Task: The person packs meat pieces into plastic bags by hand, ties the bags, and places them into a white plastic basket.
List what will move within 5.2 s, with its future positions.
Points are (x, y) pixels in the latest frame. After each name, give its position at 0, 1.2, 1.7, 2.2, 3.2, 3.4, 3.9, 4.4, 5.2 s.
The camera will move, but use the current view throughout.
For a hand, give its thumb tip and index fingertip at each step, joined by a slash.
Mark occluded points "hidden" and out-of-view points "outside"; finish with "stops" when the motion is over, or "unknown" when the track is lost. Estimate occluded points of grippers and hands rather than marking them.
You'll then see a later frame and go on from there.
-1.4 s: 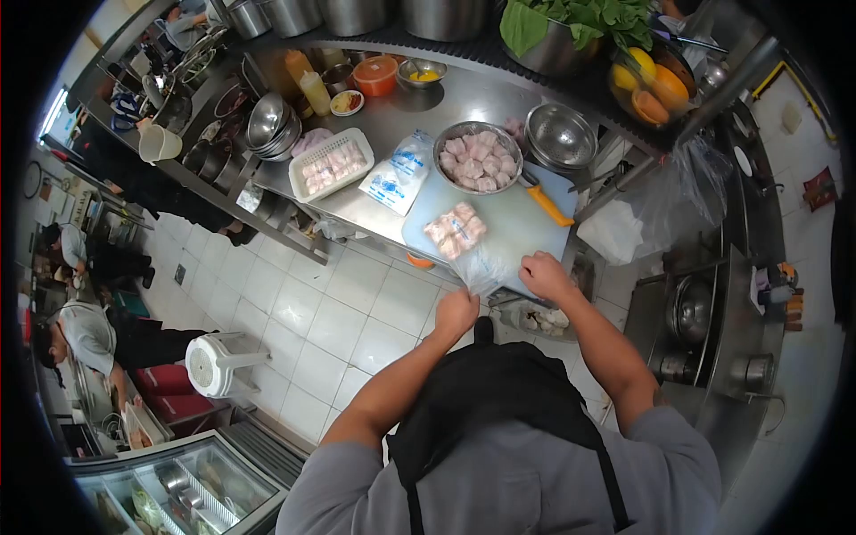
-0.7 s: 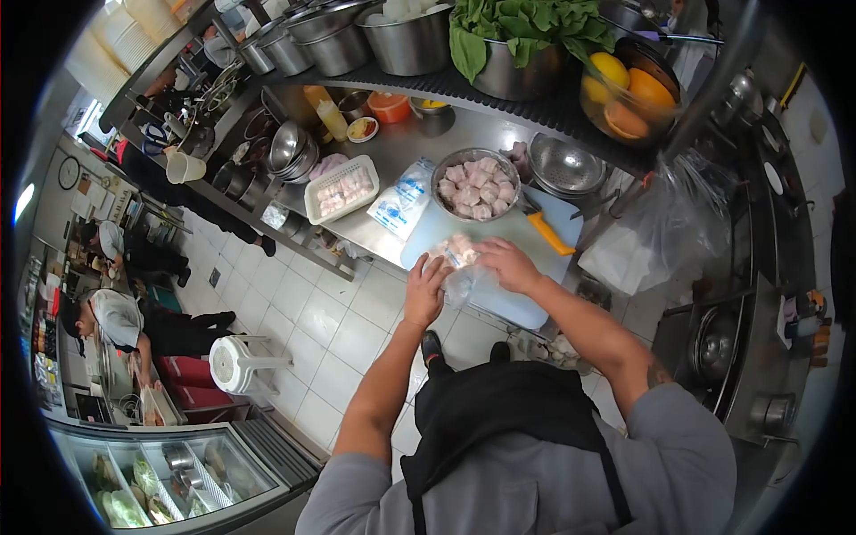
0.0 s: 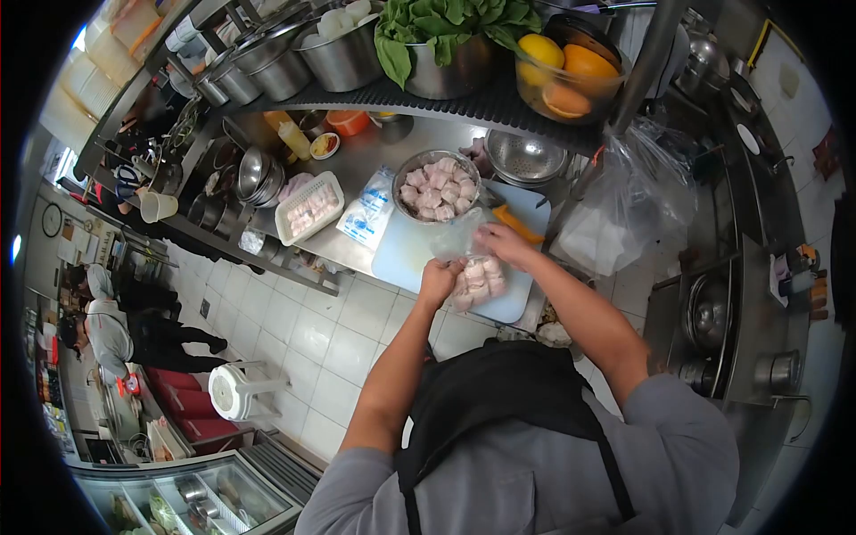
clear plastic bag of meat pieces: (476, 277) (474, 274) (476, 281) (472, 282) (449, 288) (453, 291) (468, 285) (470, 276) (456, 262)
left hand: (465, 262)/(466, 261) (447, 252)/(448, 252) (461, 315)/(465, 306) (471, 291)/(452, 301) (458, 308)/(456, 308) (466, 318)/(456, 313) (456, 306)/(471, 288) (461, 293)/(470, 274) (458, 262)/(468, 252)
right hand: (476, 237)/(472, 241) (473, 242)/(472, 247) (511, 292)/(507, 289) (510, 305)/(505, 301) (474, 321)/(457, 289) (475, 316)/(458, 289) (483, 317)/(468, 304) (491, 296)/(486, 279) (454, 238)/(459, 231)

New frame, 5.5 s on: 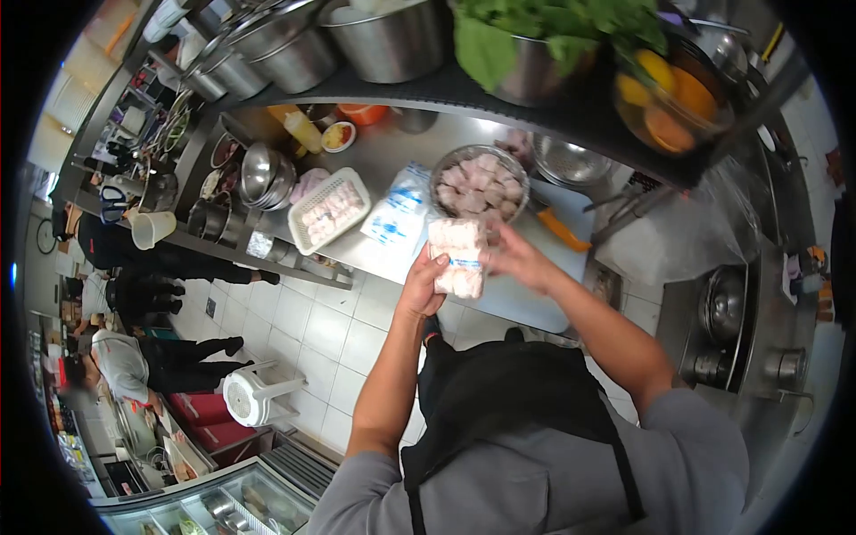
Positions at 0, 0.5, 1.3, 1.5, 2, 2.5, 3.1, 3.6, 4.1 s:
clear plastic bag of meat pieces: (457, 257) (284, 227) (287, 215) (284, 209) (293, 208) (285, 190) stops
white plastic basket: (329, 211) (329, 211) (329, 211) (329, 211) (328, 209) (335, 204) (326, 180) stops
blue-printed pack of plastic bags: (400, 207) (400, 207) (400, 207) (400, 207) (400, 207) (400, 207) (400, 207) (349, 227) (338, 226)
steel bowl of raw meat pieces: (479, 186) (479, 186) (479, 186) (479, 186) (479, 186) (479, 186) (479, 186) (474, 185) (405, 153)
left hand: (449, 255)/(452, 231) (310, 233)/(309, 219) (295, 221)/(291, 220) (307, 219)/(298, 201) (311, 221)/(303, 202) (308, 225)/(314, 228) (362, 226)/(353, 218) (336, 241)/(334, 241) (295, 246)/(294, 246)
right hand: (479, 256)/(481, 233) (325, 250)/(340, 215) (312, 231)/(321, 206) (311, 231)/(318, 203) (356, 225)/(352, 207) (404, 244)/(420, 228) (451, 242)/(456, 243) (489, 218)/(492, 216) (419, 171)/(422, 172)

